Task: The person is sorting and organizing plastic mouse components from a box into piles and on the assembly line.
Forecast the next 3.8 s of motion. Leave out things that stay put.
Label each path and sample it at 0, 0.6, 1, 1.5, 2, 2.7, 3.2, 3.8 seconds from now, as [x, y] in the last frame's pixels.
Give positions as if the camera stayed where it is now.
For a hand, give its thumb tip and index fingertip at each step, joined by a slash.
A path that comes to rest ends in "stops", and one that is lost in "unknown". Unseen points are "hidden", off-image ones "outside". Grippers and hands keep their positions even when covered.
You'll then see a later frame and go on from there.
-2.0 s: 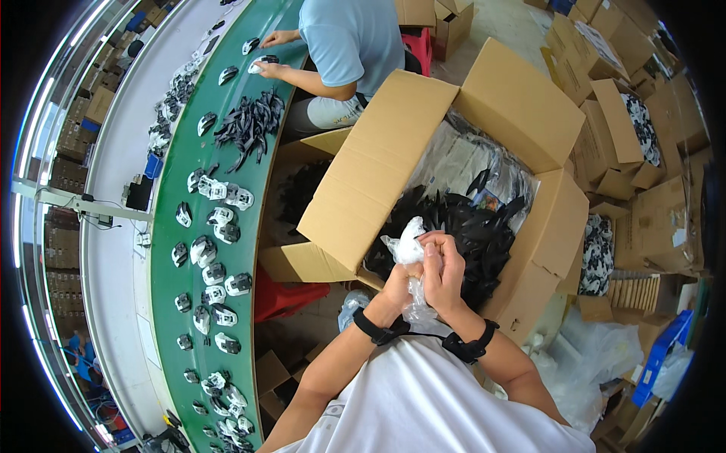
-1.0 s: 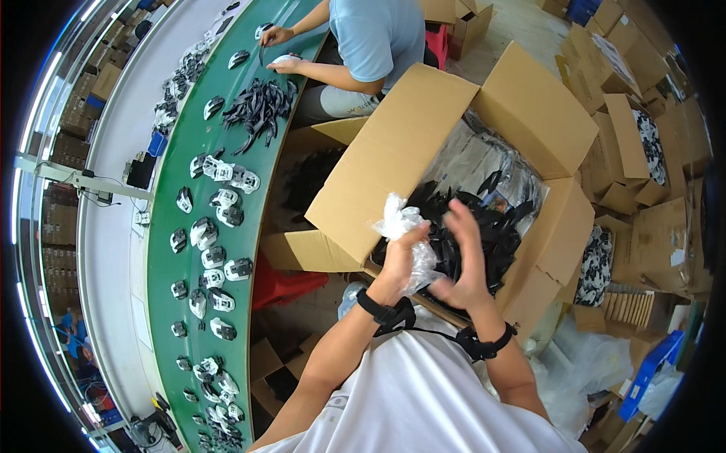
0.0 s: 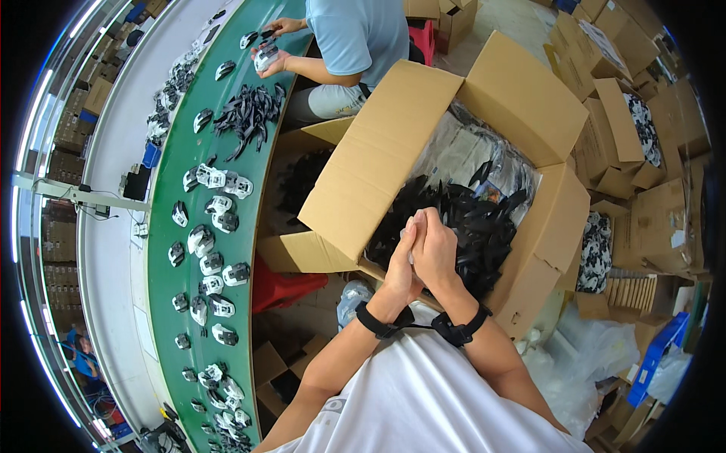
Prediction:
crumpled white plastic wad: [413, 251] [411, 230] [420, 244] [432, 249] [434, 260] [445, 265] [419, 252] [425, 260]
left hand: [408, 222]/[427, 216] [420, 216]/[434, 217] [440, 239]/[434, 251] [453, 247]/[442, 262] [454, 257]/[444, 270] [465, 266]/[453, 276] [440, 248]/[435, 258] [444, 254]/[433, 266]
right hand: [414, 221]/[415, 222] [430, 214]/[428, 199] [450, 221]/[430, 210] [502, 177]/[468, 179] [584, 183]/[567, 191] [635, 214]/[631, 224] [684, 247]/[680, 259] [655, 194]/[656, 195]

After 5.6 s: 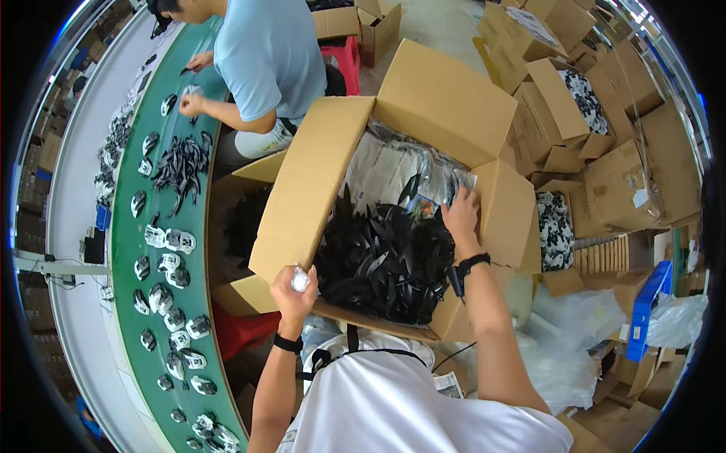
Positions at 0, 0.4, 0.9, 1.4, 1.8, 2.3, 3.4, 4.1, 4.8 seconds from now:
crumpled white plastic wad: [299, 280] [301, 279] [304, 277] [305, 278] [306, 276] [369, 285] [302, 261] [306, 262] [323, 257]
small clear plastic bag: [445, 193] [446, 190] [424, 216] [427, 233] [427, 251] [378, 297] hidden hidden hidden
long clear plastic bag: [440, 174] [440, 174] [440, 174] [440, 174] [440, 174] [440, 174] [414, 207] [402, 247] [420, 249]
right hand: [445, 205]/[462, 186] [447, 199]/[451, 186] [420, 228]/[417, 217] [429, 245]/[431, 239] [436, 244]/[437, 238] [383, 281]/[379, 275] [417, 209]/[433, 226] [404, 236]/[414, 260] [412, 253]/[432, 261]

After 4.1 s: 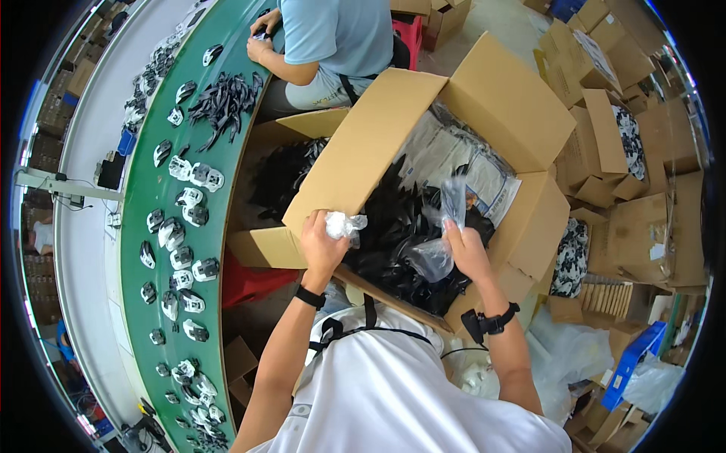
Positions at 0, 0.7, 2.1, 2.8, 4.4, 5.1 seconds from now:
crumpled white plastic wad: [340, 225] [362, 224] [427, 238] [415, 233] hidden [407, 219]
long clear plastic bag: [444, 232] [462, 238] [437, 263] [425, 256] hidden hidden
left hand: [343, 231]/[332, 216] [368, 237]/[365, 214] [434, 254]/[431, 229] [427, 239]/[429, 236] [412, 201]/[421, 191] [420, 202]/[432, 214]
right hand: [446, 222]/[448, 248] [450, 241]/[465, 254] [444, 254]/[458, 255] [444, 246]/[438, 251] [410, 212]/[406, 204] [426, 207]/[434, 186]

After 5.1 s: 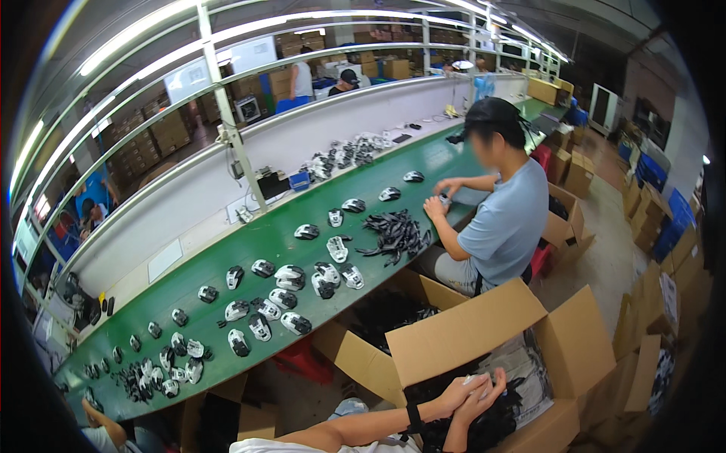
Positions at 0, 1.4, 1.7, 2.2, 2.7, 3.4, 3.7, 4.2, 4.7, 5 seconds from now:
crumpled white plastic wad: [470, 383] [422, 376] [422, 375] [430, 380] stops
bunch of clear plastic bags: hidden [525, 335] [514, 373] [498, 386] [524, 380] [512, 384] [529, 385] [528, 386] [537, 399] [534, 384]
left hand: [485, 376]/[486, 387] [432, 380]/[422, 380] [433, 378]/[421, 379] [438, 383]/[430, 380] stops
right hand: [488, 381]/[498, 371] [519, 349]/[530, 340] [507, 377]/[512, 379] [508, 392]/[499, 401] [524, 386]/[520, 387] [500, 394]/[504, 395] [515, 397]/[515, 391] [525, 398]/[529, 399] [544, 402]/[545, 400] [544, 390]/[542, 391]

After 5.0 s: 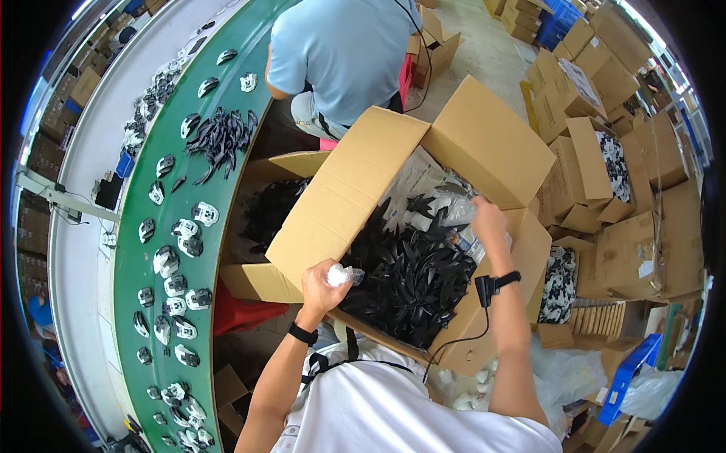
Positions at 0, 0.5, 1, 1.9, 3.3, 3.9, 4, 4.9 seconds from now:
bunch of clear plastic bags: [461, 211] [453, 212] [457, 233] [437, 256] [484, 224] [456, 273] [460, 263] [487, 250]
right hand: [477, 213]/[475, 214] [432, 196]/[437, 190] [451, 210]/[449, 209] [430, 264]/[438, 251] [486, 215]/[489, 216] [464, 249]/[466, 258] [472, 245]/[474, 249] [495, 232]/[491, 232]

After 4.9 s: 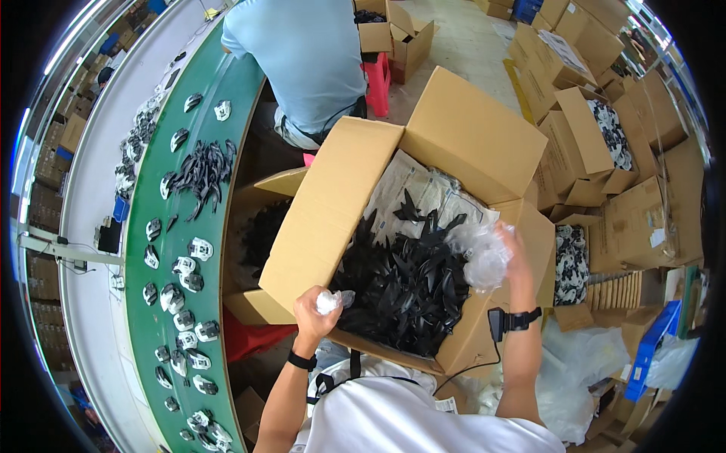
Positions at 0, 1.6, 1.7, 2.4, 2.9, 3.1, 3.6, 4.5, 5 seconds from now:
crumpled white plastic wad: [329, 301] [349, 303] [351, 303] [384, 307] [366, 324] [360, 327] [351, 323] [365, 290] [365, 316]
bunch of clear plastic bags: [482, 251] [459, 322] [453, 320] [392, 292] [377, 308] hidden hidden hidden hidden
left hand: [339, 299]/[328, 300] [361, 303]/[364, 282] [368, 305]/[372, 278] [403, 327]/[404, 300] [361, 315]/[392, 295] [360, 308]/[394, 276] [334, 288]/[353, 253] [356, 284]/[377, 273] [390, 339]/[396, 293]
right hand: [489, 232]/[485, 231] [474, 308]/[481, 307] [477, 309]/[483, 307] [388, 274]/[388, 265] [364, 336]/[370, 291] [343, 333]/[355, 304] [331, 332]/[341, 311] [353, 291]/[355, 271] [389, 289]/[373, 270]

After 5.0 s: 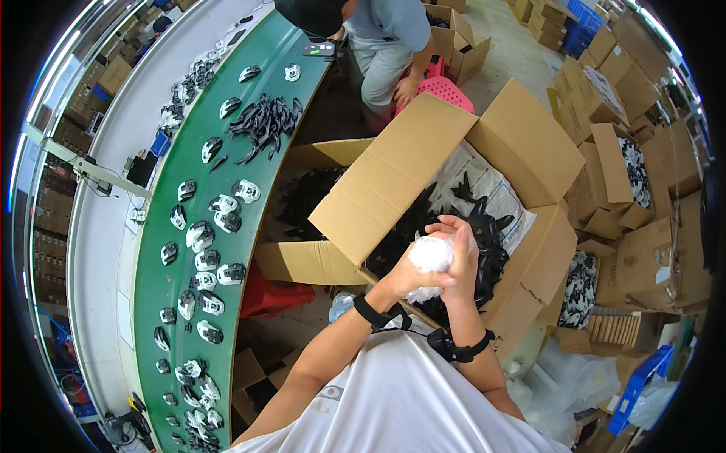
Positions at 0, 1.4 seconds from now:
crumpled white plastic wad: [430, 258] [421, 286]
left hand: [451, 282]/[458, 243] [418, 292]/[449, 269]
right hand: [463, 228]/[441, 219] [500, 241]/[495, 234]

